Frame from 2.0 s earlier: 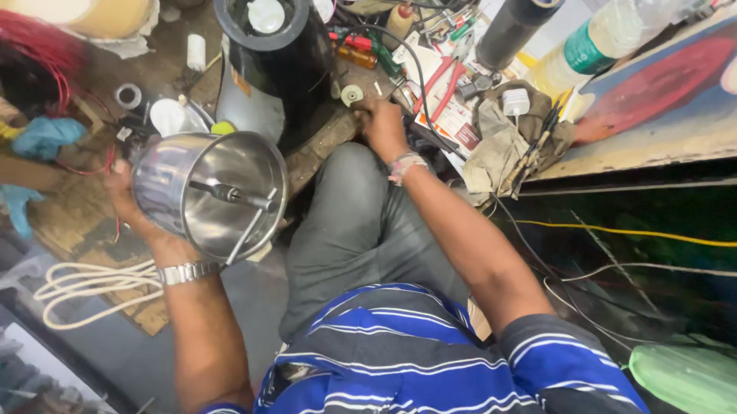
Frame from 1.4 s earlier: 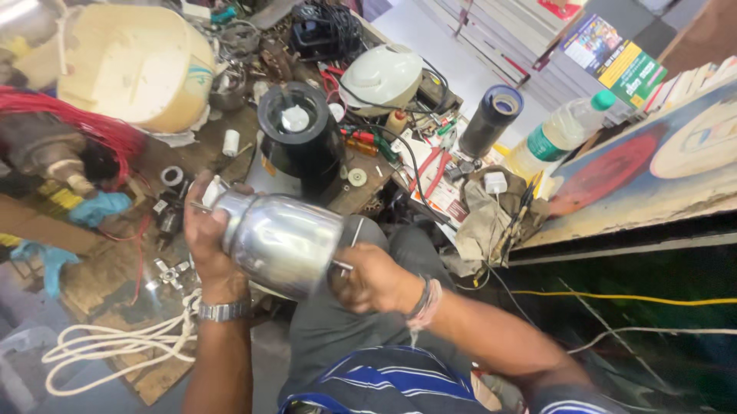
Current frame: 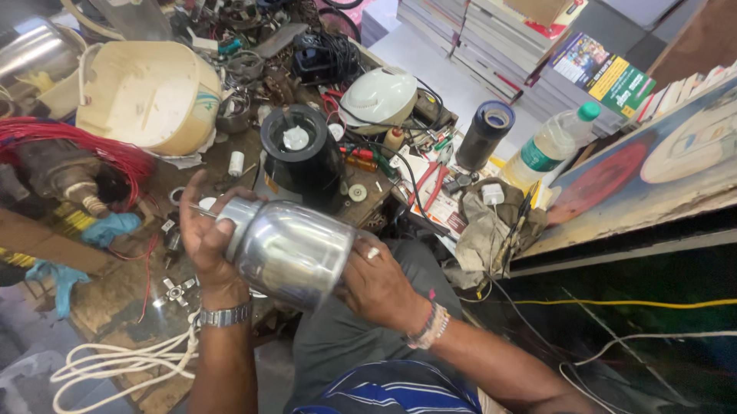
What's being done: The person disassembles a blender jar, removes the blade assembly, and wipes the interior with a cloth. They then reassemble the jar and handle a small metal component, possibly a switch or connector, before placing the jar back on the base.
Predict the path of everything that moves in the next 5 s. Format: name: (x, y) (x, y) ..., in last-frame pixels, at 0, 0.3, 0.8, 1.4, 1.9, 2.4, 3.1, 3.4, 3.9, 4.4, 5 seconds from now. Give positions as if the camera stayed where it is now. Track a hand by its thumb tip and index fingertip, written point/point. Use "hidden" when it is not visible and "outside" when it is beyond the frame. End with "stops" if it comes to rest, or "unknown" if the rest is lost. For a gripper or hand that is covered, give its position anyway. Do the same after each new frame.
steel blender jar with cream handle: (288, 250) (299, 257) (193, 251) (93, 314) (40, 364) (75, 343) (307, 263) (316, 264) (322, 261) (329, 260) (367, 269)
cross-shaped metal blender blade: (179, 291) (179, 291) hidden hidden hidden (110, 244) (274, 270) (294, 277) (290, 269) (319, 264) (349, 258)
left hand: (227, 224)/(204, 172) (237, 233)/(209, 169) (110, 258)/(133, 237) (42, 334)/(54, 299) (3, 369)/(23, 330) (35, 342)/(65, 304) (259, 264)/(286, 252) (272, 259)/(299, 249) (272, 254)/(300, 245) (281, 244)/(298, 241) (320, 236)/(315, 223)
right hand: (337, 275)/(341, 251) (337, 305)/(332, 284) (400, 168)/(398, 152) (290, 196)/(281, 189) (133, 307)/(136, 304) (140, 252)/(136, 235) (291, 273)/(302, 247) (316, 278)/(306, 260) (316, 271)/(311, 267) (319, 273)/(311, 266) (365, 238)/(350, 238)

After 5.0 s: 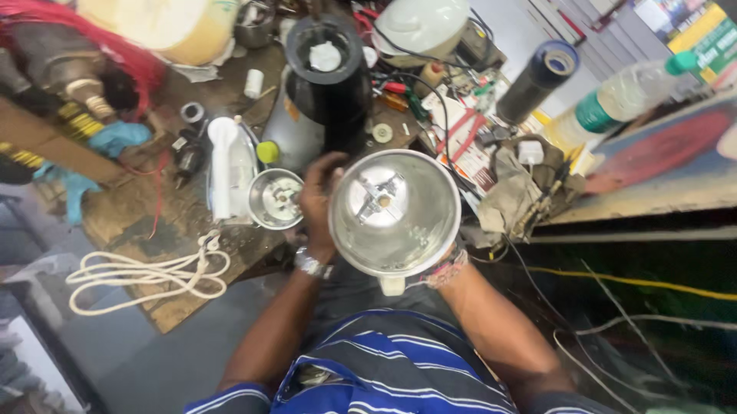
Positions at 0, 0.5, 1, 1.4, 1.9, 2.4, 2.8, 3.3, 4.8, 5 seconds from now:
steel blender jar with cream handle: (393, 214) (355, 223) (342, 234) (335, 251) (343, 244) (352, 227) (359, 223) (360, 219) (354, 221) (362, 233)
left hand: (347, 172)/(342, 156) (351, 234)/(352, 223) (330, 232)/(339, 212) (327, 241)/(339, 224) (356, 258)/(365, 231) (374, 223)/(377, 196) (383, 225)/(387, 197) (394, 226)/(395, 197) (373, 225)/(380, 196) (354, 220)/(369, 200)
right hand: (395, 180)/(377, 178) (417, 191)/(387, 184) (404, 270)/(406, 210) (395, 255)/(393, 210) (407, 232)/(396, 196) (365, 259)/(402, 153) (374, 244)/(416, 148) (419, 182)/(429, 149) (419, 182)/(425, 149) (428, 243)/(429, 142)

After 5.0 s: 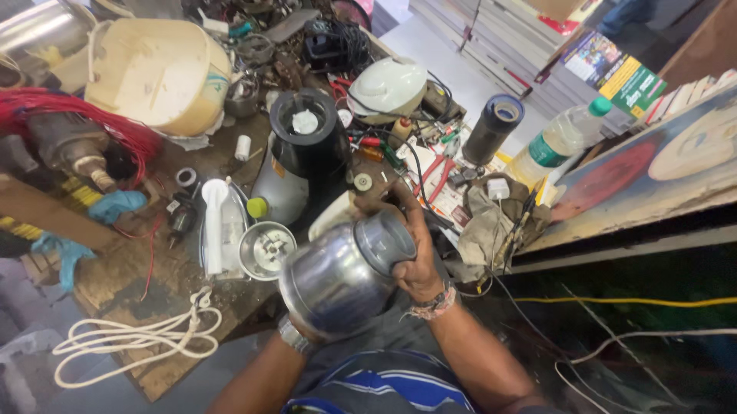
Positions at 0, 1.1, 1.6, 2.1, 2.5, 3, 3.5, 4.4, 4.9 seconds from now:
steel blender jar with cream handle: (344, 273) (346, 272) (354, 277) (346, 272) (342, 278) (413, 197) (297, 100) (275, 111) (200, 191)
cross-shaped metal blender blade: hidden hidden hidden hidden hidden (329, 256) (291, 254) (265, 242) (318, 289)
left hand: (338, 262)/(351, 243) (367, 287)/(362, 254) (376, 288)/(367, 256) (370, 282)/(366, 256) (356, 282)/(355, 265) (319, 264)/(314, 252) (290, 258)/(282, 241) (271, 249)/(266, 234) (321, 296)/(317, 279)
right hand: (398, 272)/(394, 186) (411, 238)/(402, 190) (419, 265)/(406, 184) (424, 253)/(402, 179) (392, 236)/(378, 194) (477, 171)/(450, 161) (268, 91)/(307, 19) (268, 127)/(258, 52) (197, 197)/(189, 133)

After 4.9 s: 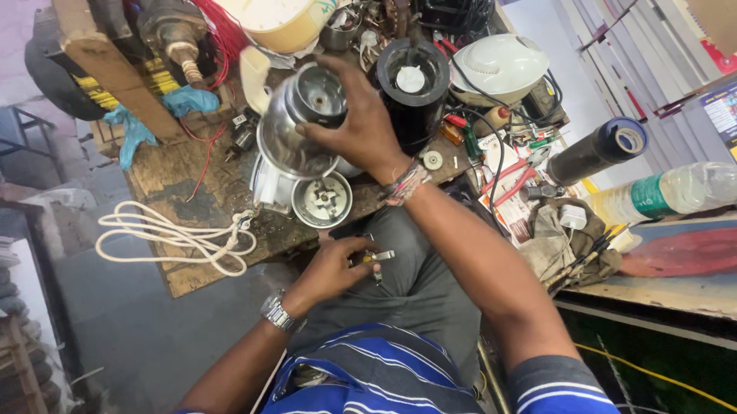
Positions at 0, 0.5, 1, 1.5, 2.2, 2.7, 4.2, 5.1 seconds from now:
steel blender jar with cream handle: (302, 123) (297, 121) (285, 121) (199, 177) stops
cross-shaped metal blender blade: (375, 261) (363, 246) (354, 247) (334, 279) (412, 170) (465, 171) (488, 210) outside
left hand: (377, 269)/(376, 249) (365, 251)/(365, 233) (355, 254)/(356, 236) (335, 283)/(337, 265) (407, 178)/(411, 147) (451, 190)/(449, 157) (481, 215)/(484, 204) (451, 5)/outside
right hand: (300, 129)/(317, 55) (308, 159)/(301, 97) (297, 120)/(298, 103) (214, 182)/(207, 171) (430, 183)/(433, 163) (474, 195)/(482, 188) (491, 214)/(494, 203) (451, 268)/(448, 267)

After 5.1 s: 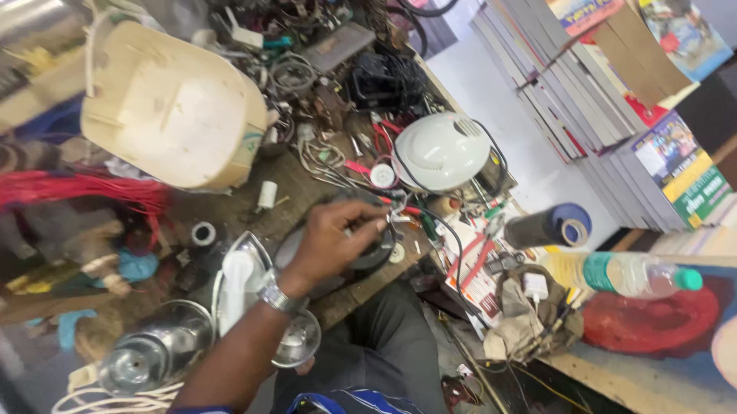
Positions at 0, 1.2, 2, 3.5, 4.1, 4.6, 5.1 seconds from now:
cross-shaped metal blender blade: (397, 212) (390, 231) (382, 192) (425, 276) (423, 265) (422, 270) (422, 272)
left hand: (382, 225)/(384, 212) (374, 240)/(378, 228) (372, 210)/(370, 202) (426, 280)/(430, 272) (418, 268)/(418, 261) (419, 261)/(403, 267) (418, 275)/(407, 265)
right hand: (430, 373)/(428, 370) (455, 233)/(458, 229) (376, 22)/(375, 3) (441, 280)/(439, 258) (433, 270)/(430, 254) (430, 274)/(429, 264) (431, 270)/(427, 262)

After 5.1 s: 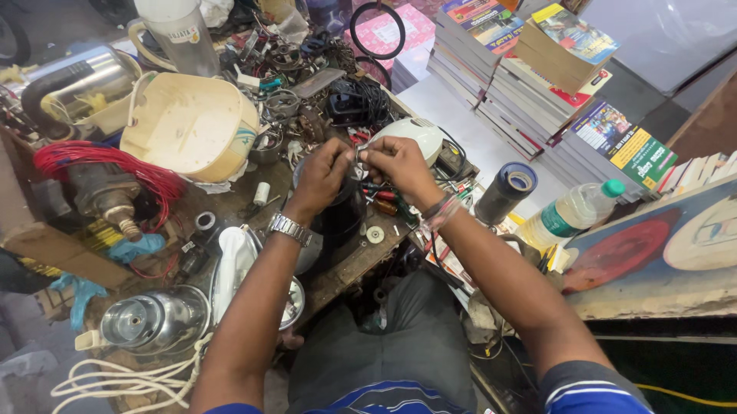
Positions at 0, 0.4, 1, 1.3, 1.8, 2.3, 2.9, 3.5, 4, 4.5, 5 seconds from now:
left hand: (352, 152)/(348, 158) (348, 150)/(345, 156) (340, 140)/(343, 153) (342, 140)/(345, 153) (339, 140)/(339, 153) (344, 144)/(344, 149) (345, 143)/(344, 165) (342, 143)/(339, 151) (345, 144)/(346, 158) stops

